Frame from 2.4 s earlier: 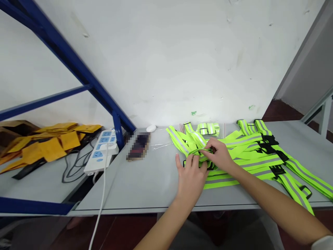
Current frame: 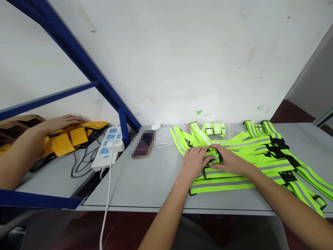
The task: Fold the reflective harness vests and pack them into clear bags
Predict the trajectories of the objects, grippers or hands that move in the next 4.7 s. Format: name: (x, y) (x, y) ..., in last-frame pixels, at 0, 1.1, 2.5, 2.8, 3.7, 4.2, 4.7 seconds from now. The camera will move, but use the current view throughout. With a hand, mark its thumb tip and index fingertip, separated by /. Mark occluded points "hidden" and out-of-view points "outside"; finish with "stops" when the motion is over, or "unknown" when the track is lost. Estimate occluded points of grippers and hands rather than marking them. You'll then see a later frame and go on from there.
neon reflective harness vest: (200, 148) (201, 151) (201, 152) (204, 140) (220, 146) (224, 150) (220, 154)
left hand: (211, 155)/(207, 148) (213, 161)/(210, 158) (217, 167)/(205, 151) (226, 177)/(224, 169) (179, 132)/(180, 130) (181, 145)/(184, 143) unknown
right hand: (213, 165)/(209, 147) (215, 160)/(211, 156) (221, 161)/(208, 157) (220, 143)/(215, 130) (251, 145)/(248, 142) (254, 154)/(255, 149) (251, 158)/(254, 154)

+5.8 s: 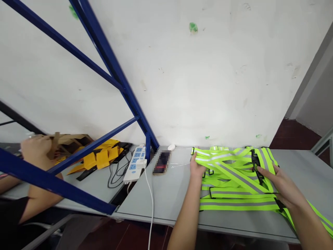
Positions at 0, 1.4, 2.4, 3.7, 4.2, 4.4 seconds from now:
neon reflective harness vest: (233, 167) (211, 174) (213, 172) (216, 174) (211, 175) (211, 171)
left hand: (199, 151)/(203, 148) (179, 167)/(164, 167) (226, 164)/(225, 172) (222, 184)/(220, 177) (219, 178)/(221, 170) (222, 169)/(221, 165)
right hand: (256, 166)/(251, 161) (240, 175)/(237, 162) (224, 168)/(228, 168) (230, 165)/(233, 163) (229, 165)/(225, 161) (226, 165)/(220, 162)

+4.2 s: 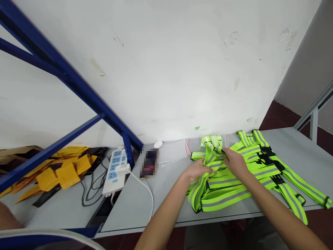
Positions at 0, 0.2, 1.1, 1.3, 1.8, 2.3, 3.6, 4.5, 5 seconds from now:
neon reflective harness vest: (207, 168) (207, 164) (203, 152) (204, 157) (202, 162) (207, 165) (210, 152) (204, 155) (200, 161)
left hand: (217, 171)/(217, 161) (219, 161)/(216, 156) (203, 143)/(205, 143) (206, 146)/(207, 144) (208, 160)/(210, 161) (212, 157)/(214, 154) (208, 157)/(206, 158) (201, 156)/(207, 154) (198, 167)/(199, 165)
right hand: (224, 155)/(220, 151) (221, 154)/(215, 153) (215, 141)/(211, 140) (208, 143)/(210, 140) (210, 152)/(208, 146) (221, 166)/(209, 162) (216, 150)/(213, 144) (216, 159)/(205, 152) (216, 164)/(202, 158)

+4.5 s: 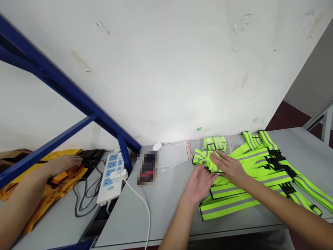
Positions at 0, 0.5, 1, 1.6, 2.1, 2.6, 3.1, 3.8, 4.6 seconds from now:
neon reflective harness vest: (209, 162) (204, 168) (208, 168) (210, 162) (212, 169) (213, 172) (215, 169) (211, 162) (210, 167)
left hand: (206, 163)/(212, 160) (202, 176)/(204, 173) (201, 174)/(204, 172) (197, 166)/(196, 157) (201, 162)/(205, 158) (208, 162)/(212, 162) (208, 161)/(201, 165) (197, 155)/(195, 152) (200, 156)/(203, 156)
right hand: (222, 165)/(209, 158) (222, 171)/(206, 166) (223, 167)/(211, 165) (228, 162)/(214, 159) (228, 173)/(214, 170) (232, 177)/(216, 169) (230, 175)/(219, 165) (220, 168)/(213, 159) (218, 172)/(209, 162)

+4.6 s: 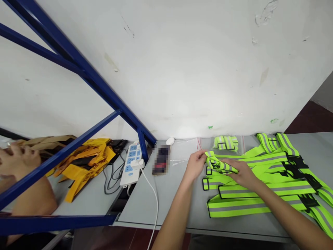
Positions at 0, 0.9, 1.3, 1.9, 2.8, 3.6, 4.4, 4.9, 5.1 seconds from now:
neon reflective harness vest: (220, 165) (220, 168) (219, 168) (219, 169) (223, 162) (220, 161) (225, 160) (228, 163) (227, 166)
clear zip bag: (185, 151) (185, 151) (185, 151) (185, 151) (185, 151) (185, 151) (183, 151) (212, 144) (212, 144)
left hand: (210, 154)/(212, 154) (211, 160)/(214, 156) (211, 160)/(216, 159) (208, 159)/(205, 159) (214, 155)/(215, 151) (222, 160)/(217, 149) (195, 152)/(194, 152) (216, 161)/(218, 162) (217, 160)/(219, 162)
right hand: (227, 171)/(219, 160) (237, 173)/(220, 164) (238, 175)/(220, 167) (238, 176)/(221, 167) (223, 158)/(221, 153) (219, 159)/(221, 152) (225, 154)/(227, 154) (231, 153)/(231, 151) (228, 159)/(228, 155)

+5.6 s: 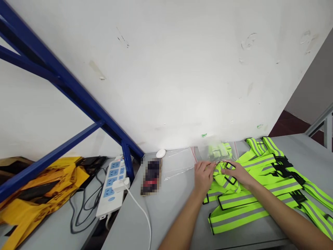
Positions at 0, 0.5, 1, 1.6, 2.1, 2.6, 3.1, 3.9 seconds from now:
neon reflective harness vest: (225, 176) (226, 173) (225, 171) (223, 170) (219, 169) (219, 169) (219, 172) (219, 172)
left hand: (213, 165)/(216, 162) (213, 165)/(215, 165) (219, 169)/(220, 173) (215, 163)/(207, 162) (218, 164)/(216, 162) (222, 166)/(223, 163) (218, 167)/(221, 166) (222, 170)/(223, 170)
right hand: (221, 170)/(219, 161) (224, 161)/(223, 159) (227, 158)/(226, 156) (223, 162)/(224, 157) (218, 161)/(221, 160) (222, 159)/(225, 153) (227, 166)/(222, 156) (224, 162)/(226, 162)

